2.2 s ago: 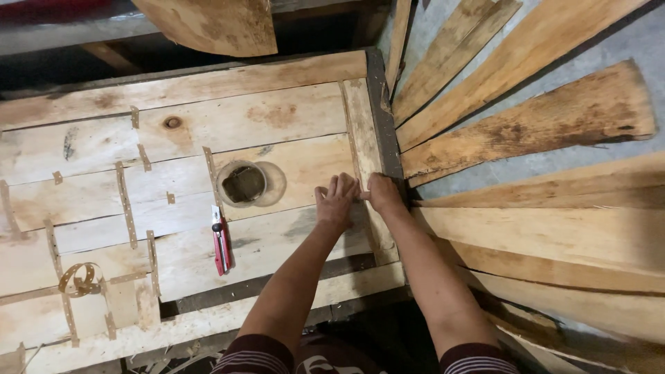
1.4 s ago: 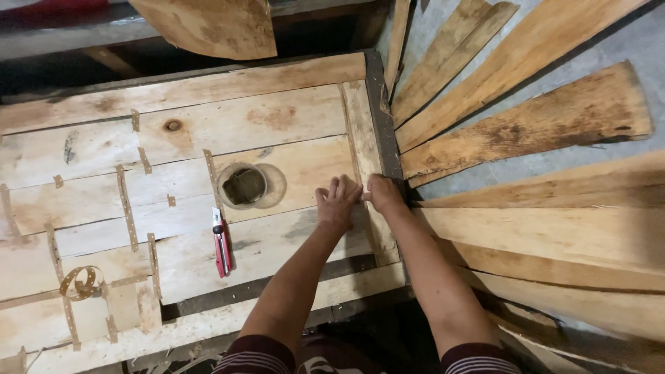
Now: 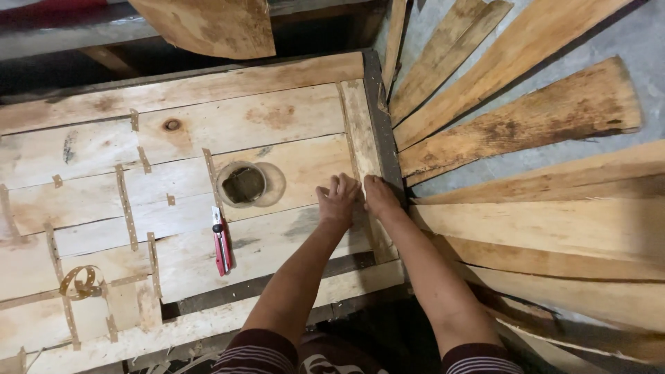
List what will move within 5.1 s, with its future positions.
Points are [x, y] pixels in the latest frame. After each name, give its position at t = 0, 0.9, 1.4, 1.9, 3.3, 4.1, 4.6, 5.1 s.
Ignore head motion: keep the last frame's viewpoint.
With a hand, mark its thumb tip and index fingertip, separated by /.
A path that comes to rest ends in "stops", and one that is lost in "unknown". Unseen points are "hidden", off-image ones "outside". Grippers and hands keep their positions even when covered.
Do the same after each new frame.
left hand: [350, 224]/[358, 182] [350, 216]/[359, 180] [349, 215]/[361, 182] [355, 219]/[359, 195] [353, 222]/[360, 198] [350, 227]/[365, 206] stops
right hand: [367, 204]/[368, 184] [372, 208]/[367, 189] [376, 216]/[367, 191] [375, 209]/[368, 191] [365, 192]/[375, 178] [355, 178]/[377, 176] [365, 187]/[376, 186] [374, 225]/[381, 210]

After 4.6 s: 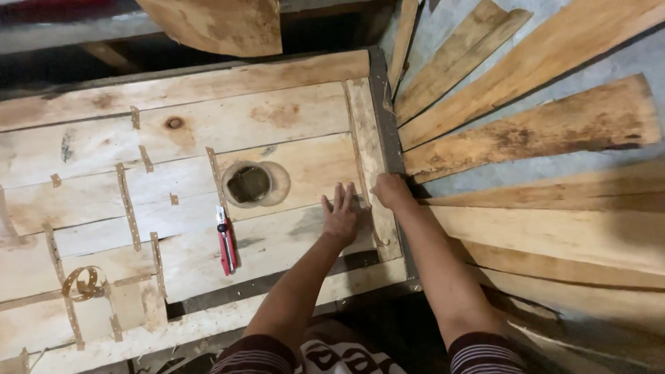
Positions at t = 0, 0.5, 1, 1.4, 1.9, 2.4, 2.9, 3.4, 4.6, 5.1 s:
left hand: [355, 222]/[371, 206] [362, 223]/[374, 207] [365, 241]/[370, 205] [365, 230]/[371, 205] [363, 228]/[369, 202] [365, 226]/[369, 203] [362, 222]/[368, 203] [363, 226]/[368, 202] [360, 228]/[363, 197] [359, 226]/[360, 194]
right hand: [368, 188]/[379, 187] [378, 226]/[385, 211] [376, 223]/[382, 209] [376, 222]/[381, 208] [379, 220]/[382, 210] [377, 228]/[382, 207] [378, 220]/[380, 208] [376, 220]/[379, 207] [371, 208]/[382, 208] [366, 200]/[381, 206]

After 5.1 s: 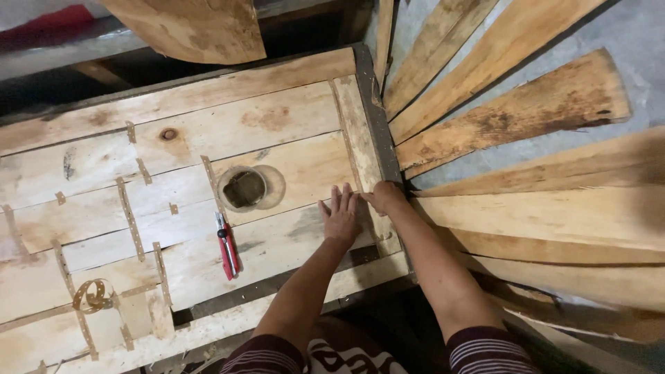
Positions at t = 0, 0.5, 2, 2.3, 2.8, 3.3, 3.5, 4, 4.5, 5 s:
left hand: [356, 225]/[356, 193] [361, 233]/[353, 195] [359, 229]/[350, 192] [359, 229]/[349, 190] [356, 230]/[352, 196] [357, 226]/[352, 193] [361, 235]/[353, 198] [362, 234]/[355, 199] [362, 235]/[355, 201] [335, 235]/[337, 220]
right hand: [361, 199]/[377, 204] [356, 189]/[376, 190] [356, 182]/[374, 183] [360, 194]/[372, 191] [366, 206]/[379, 196] [368, 213]/[375, 200] [367, 214]/[376, 202] [370, 213]/[379, 202] [370, 205]/[380, 202] [364, 203]/[370, 206]

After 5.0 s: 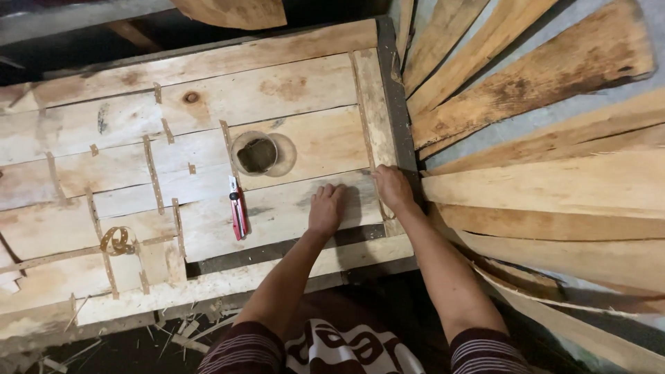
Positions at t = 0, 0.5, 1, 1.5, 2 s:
red utility knife: [238, 210] [238, 210] [259, 205] [246, 203] [234, 206]
left hand: [340, 202]/[344, 187] [328, 210]/[325, 207] [282, 221]/[284, 218] [235, 243]/[233, 244] [204, 247]/[205, 246]
right hand: [373, 173]/[378, 176] [351, 182]/[345, 178] [310, 207]/[304, 204] [266, 228]/[264, 221] [244, 232]/[245, 225]

